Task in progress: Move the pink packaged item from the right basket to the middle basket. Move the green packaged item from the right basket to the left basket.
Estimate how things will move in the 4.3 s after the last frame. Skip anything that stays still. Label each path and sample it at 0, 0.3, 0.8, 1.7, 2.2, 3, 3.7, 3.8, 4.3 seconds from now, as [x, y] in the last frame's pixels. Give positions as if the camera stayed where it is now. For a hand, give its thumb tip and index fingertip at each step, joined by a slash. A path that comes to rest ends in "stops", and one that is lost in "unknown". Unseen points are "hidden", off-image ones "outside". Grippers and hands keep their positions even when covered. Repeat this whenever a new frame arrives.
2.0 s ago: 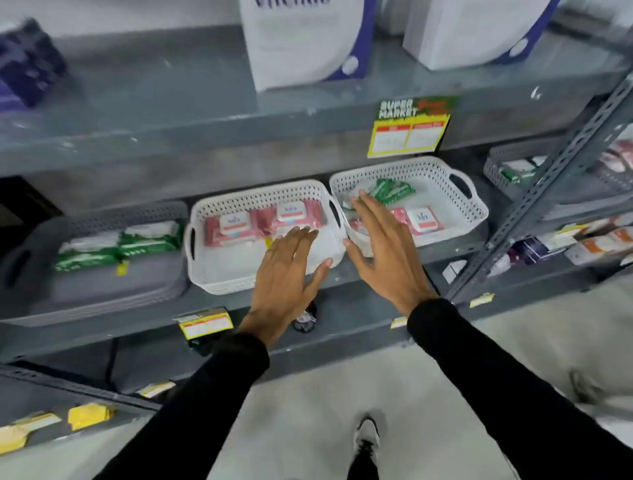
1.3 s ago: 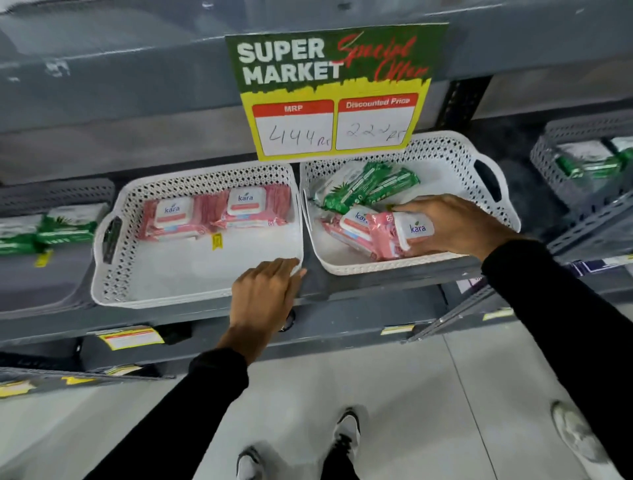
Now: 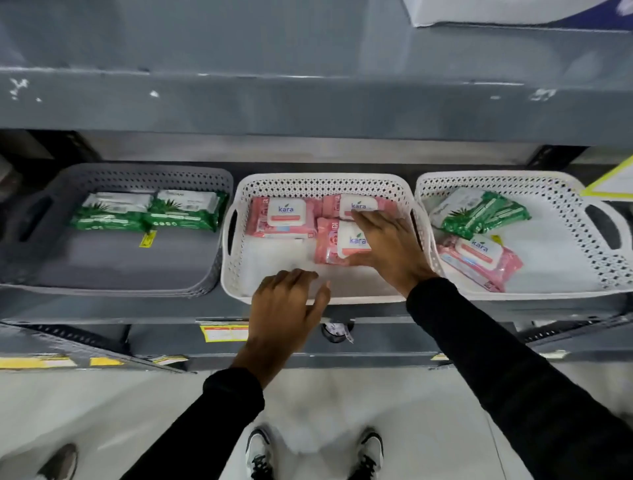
pink Kara wipes pack: [479, 259] [478, 258] [477, 257] [347, 238] [276, 247] [282, 249] stops
green aloe wipes pack: [465, 212] [465, 212] [465, 212] [465, 212] [465, 212] [457, 230] [409, 196] [313, 202] [151, 233]
left hand: [322, 284]/[312, 283] [412, 291]/[388, 281] [441, 293]/[411, 293] [310, 284]/[287, 279] [285, 289]/[270, 294] [446, 295]/[419, 293] [330, 271]/[319, 256] [270, 269]/[263, 254] [118, 273]/[119, 290]
right hand: [343, 263]/[355, 212] [438, 246]/[456, 210] [483, 284]/[489, 241] [354, 274]/[346, 215] [282, 271]/[286, 217] [478, 250]/[461, 202] [386, 228]/[396, 176] [304, 234]/[313, 178] [148, 256]/[152, 208]

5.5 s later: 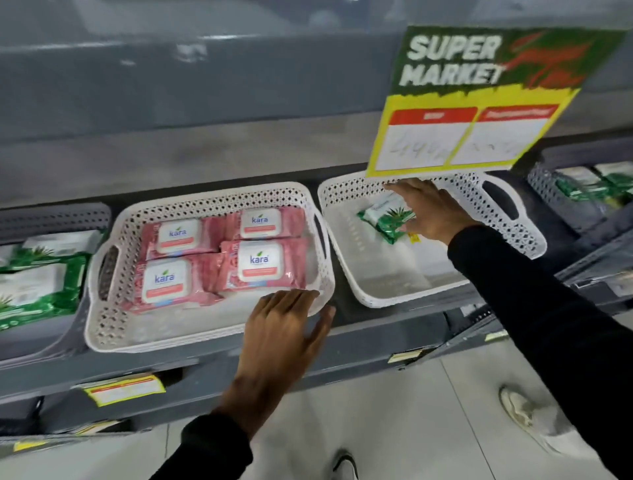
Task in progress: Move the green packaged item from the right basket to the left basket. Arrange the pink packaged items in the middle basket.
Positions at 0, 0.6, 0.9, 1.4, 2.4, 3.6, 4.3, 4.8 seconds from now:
green aloe wipes pack: [38, 291] [38, 291] [38, 291] [38, 291] [2, 300] [39, 308] stops
green aloe wipes pack: [389, 216] [328, 204] [119, 236] outside outside outside stops
left hand: [327, 308]/[314, 299] [259, 301]/[248, 286] [64, 318]/[76, 299] outside outside outside outside [49, 260]/[70, 245]
right hand: [409, 229]/[387, 187] [317, 236]/[320, 184] [128, 271]/[130, 211] outside outside [21, 268]/[32, 249] [11, 267]/[43, 235] [71, 249]/[63, 233]

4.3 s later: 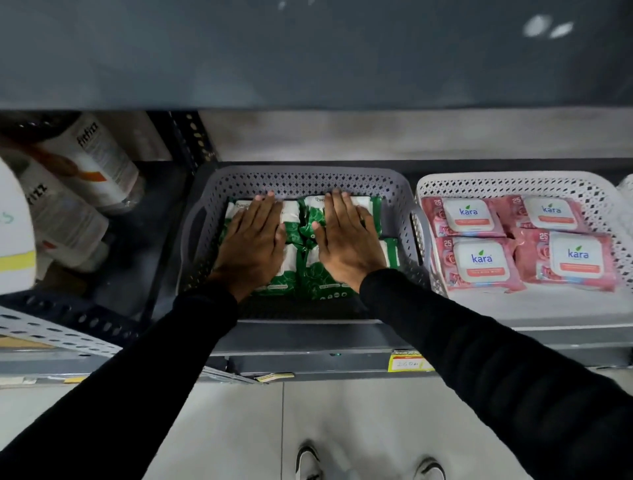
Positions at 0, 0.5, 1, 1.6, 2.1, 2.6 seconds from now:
pink Kara wipes pack: [569, 259] [569, 259] [558, 259] [559, 269] stops
left hand: [280, 232]/[275, 207] [432, 228]/[425, 213] [510, 294]/[491, 239] [508, 294]/[487, 241] [491, 223]/[486, 191] [481, 225]/[473, 205]
right hand: [320, 224]/[334, 196] [438, 218]/[421, 199] [568, 284]/[565, 228] [582, 281]/[562, 232] [565, 220]/[559, 180] [556, 223]/[540, 196]

